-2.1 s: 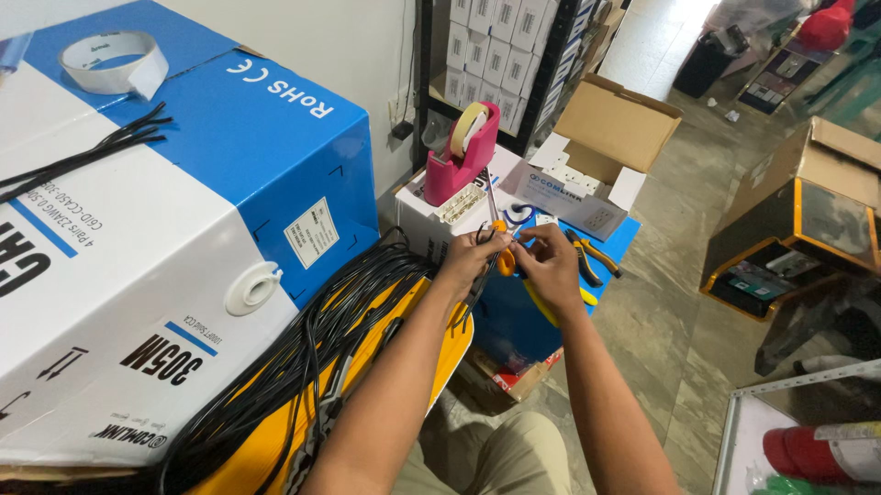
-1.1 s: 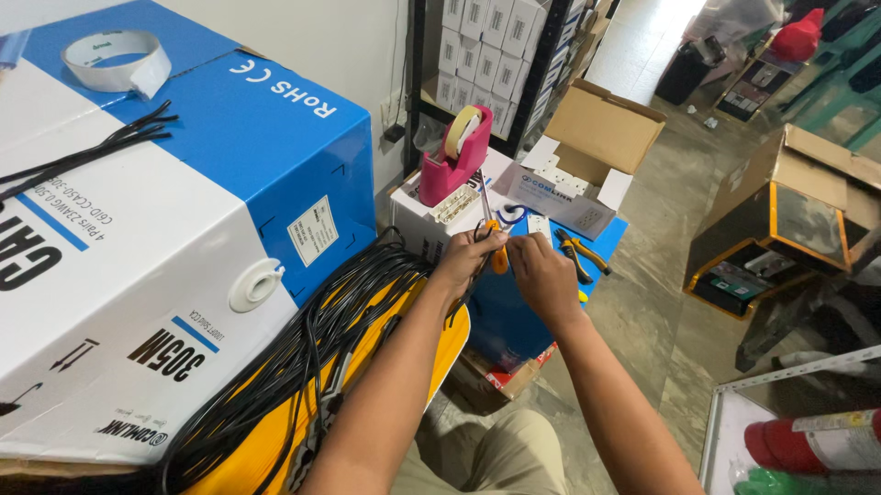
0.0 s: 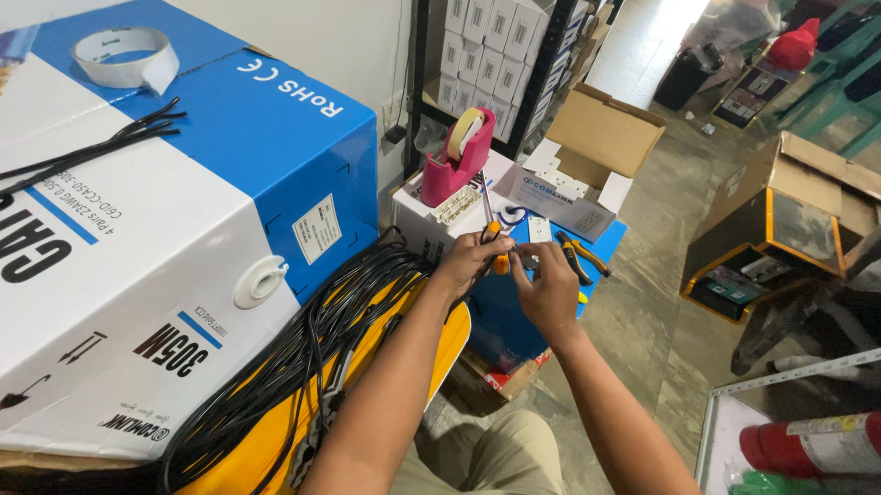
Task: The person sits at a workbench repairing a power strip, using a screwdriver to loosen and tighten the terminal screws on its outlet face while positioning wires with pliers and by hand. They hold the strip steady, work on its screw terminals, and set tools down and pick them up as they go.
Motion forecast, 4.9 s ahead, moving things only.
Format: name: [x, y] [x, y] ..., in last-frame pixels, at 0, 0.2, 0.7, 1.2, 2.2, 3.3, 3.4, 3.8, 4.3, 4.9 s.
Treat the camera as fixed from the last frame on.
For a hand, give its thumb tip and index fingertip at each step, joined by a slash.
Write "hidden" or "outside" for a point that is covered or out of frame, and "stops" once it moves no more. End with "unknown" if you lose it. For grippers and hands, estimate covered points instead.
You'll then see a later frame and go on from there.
left hand: [508, 242]/[507, 243] [508, 247]/[510, 248] [507, 253]/[504, 258] [511, 256]/[511, 261] [514, 270]/[516, 270] [509, 252]/[506, 249] stops
right hand: [519, 255]/[526, 250] [520, 250]/[520, 253] [528, 264]/[521, 257] [536, 263]/[530, 246] [531, 263]/[530, 268] [521, 254]/[534, 249] [516, 254]/[528, 251] [523, 247]/[520, 251] [527, 245]/[522, 242] [523, 245]/[518, 244]

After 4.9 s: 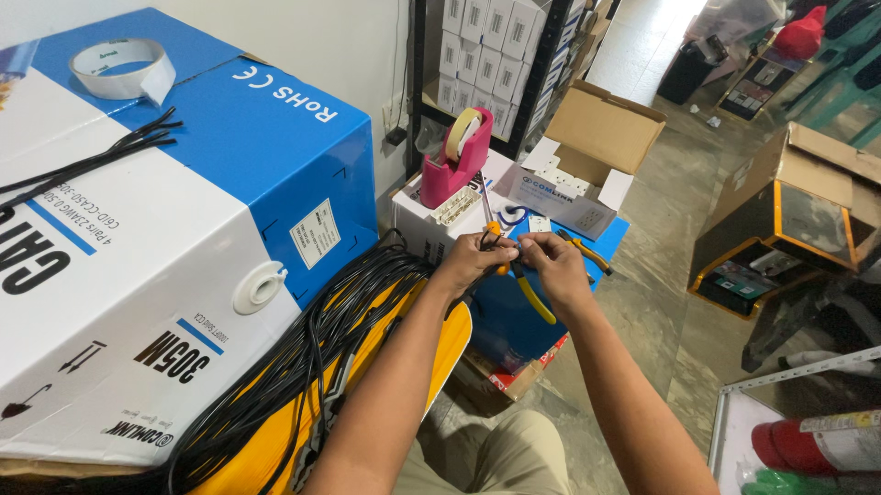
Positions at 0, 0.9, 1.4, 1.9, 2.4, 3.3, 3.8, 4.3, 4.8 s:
right hand: [525, 244]/[520, 243] [525, 244]/[522, 241] [524, 244]/[520, 244] [522, 245]/[521, 245] [526, 244]/[524, 242] [521, 250]/[520, 250] [524, 244]/[521, 248] [521, 270]/[516, 255] [519, 258]/[519, 258]

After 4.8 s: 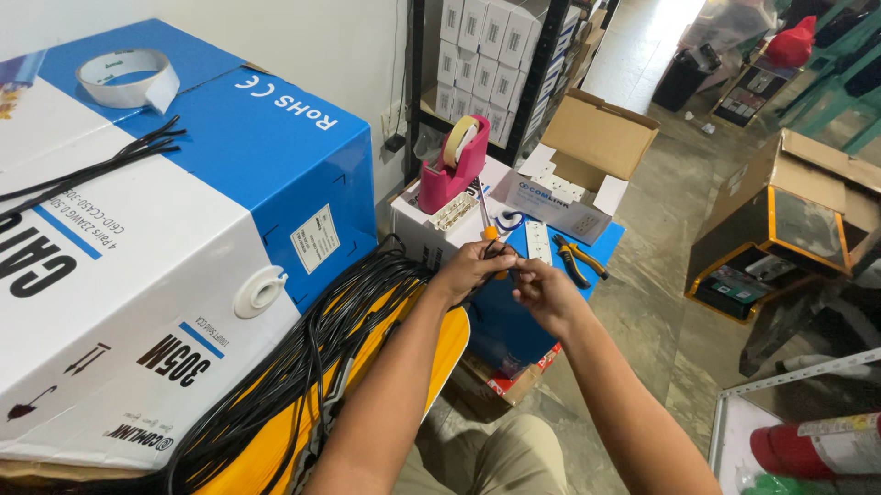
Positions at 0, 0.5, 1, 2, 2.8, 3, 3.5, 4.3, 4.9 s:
left hand: [510, 258]/[512, 256] [506, 258]/[508, 260] [512, 260]/[513, 260] [507, 255]/[509, 258] [507, 272]/[506, 274] [513, 267]/[508, 270] [506, 263]/[502, 265] stops

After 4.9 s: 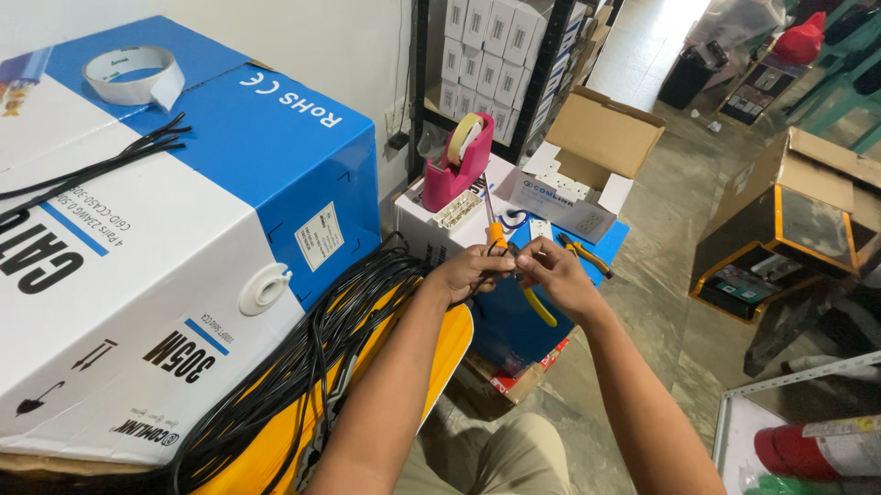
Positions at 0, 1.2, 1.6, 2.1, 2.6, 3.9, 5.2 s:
left hand: [510, 263]/[505, 265] [507, 240]/[508, 240] [507, 242]/[508, 238] [507, 241]/[508, 236] [512, 250]/[510, 239] [506, 241]/[514, 239] [517, 250]/[518, 249]

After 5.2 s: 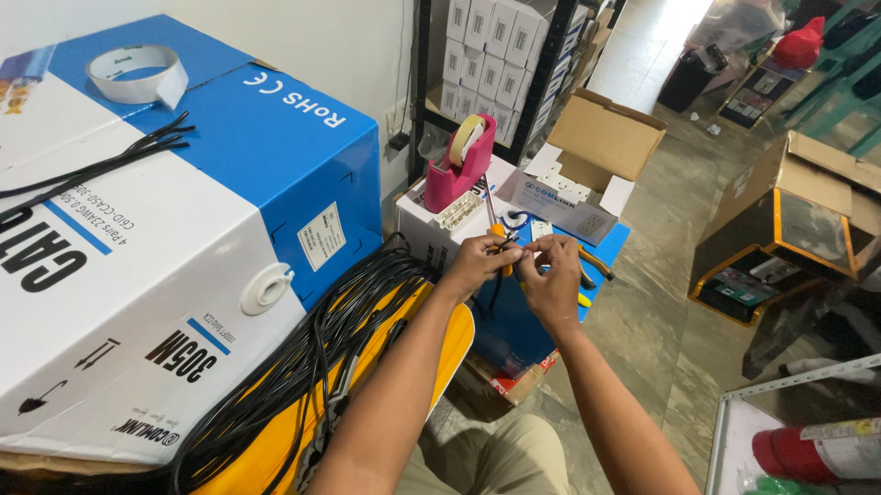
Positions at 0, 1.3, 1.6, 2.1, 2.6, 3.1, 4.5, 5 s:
short black wire pieces: [500, 264] [503, 265] [503, 264] [498, 264] [506, 269] [505, 267] [518, 268] [528, 262]
left hand: [518, 252]/[518, 251] [519, 253]/[520, 252] [522, 252]/[522, 254] [517, 247]/[520, 248] [521, 256]/[523, 254] [519, 256]/[521, 254] [517, 248]/[521, 249] [502, 235]/[508, 235]

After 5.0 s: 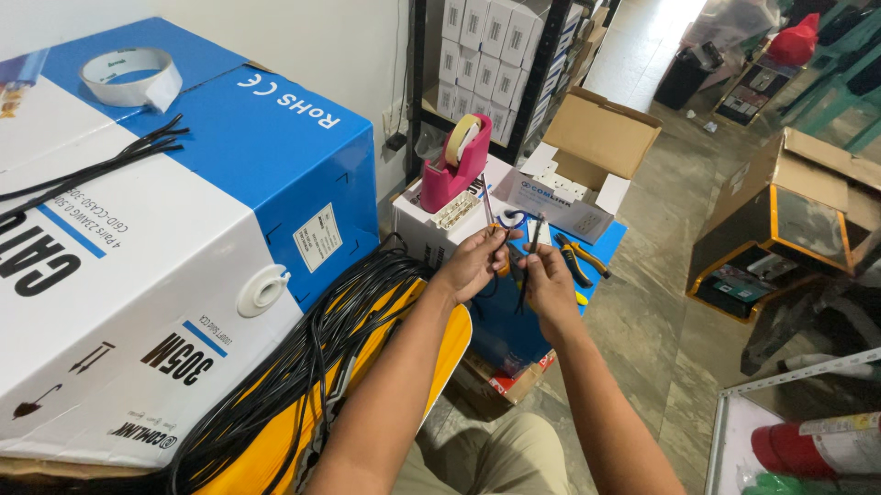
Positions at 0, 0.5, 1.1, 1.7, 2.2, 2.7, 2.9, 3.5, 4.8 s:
left hand: [500, 234]/[505, 234] [511, 250]/[522, 244] [512, 250]/[514, 250] [524, 260]/[527, 257] [523, 257]/[524, 254] [528, 255]/[531, 252] [527, 253]/[527, 251] [525, 258]/[523, 259] [531, 256]/[531, 260]
right hand: [533, 256]/[526, 250] [528, 252]/[519, 276] [524, 262]/[528, 260] [537, 252]/[536, 255] [541, 251]/[540, 254] [538, 253]/[541, 258] [537, 253]/[539, 258] [530, 262]/[536, 267] [537, 256]/[537, 260]

